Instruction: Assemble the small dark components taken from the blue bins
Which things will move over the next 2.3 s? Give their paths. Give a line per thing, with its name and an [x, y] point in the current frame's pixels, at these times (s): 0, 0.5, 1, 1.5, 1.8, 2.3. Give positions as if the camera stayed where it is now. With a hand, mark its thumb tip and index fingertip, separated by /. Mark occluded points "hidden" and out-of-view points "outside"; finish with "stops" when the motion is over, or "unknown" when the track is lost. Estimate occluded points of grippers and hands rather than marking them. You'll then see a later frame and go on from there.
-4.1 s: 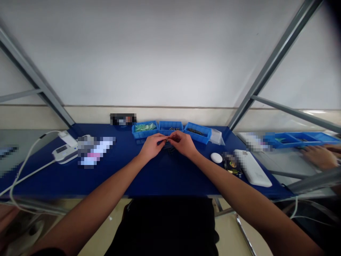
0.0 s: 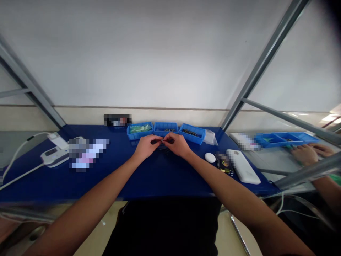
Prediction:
right hand: [164, 142]/[164, 142] [173, 129]/[171, 130] [165, 142]/[160, 141] [166, 137]/[165, 136] [164, 139]/[165, 137] [166, 141]/[164, 139]

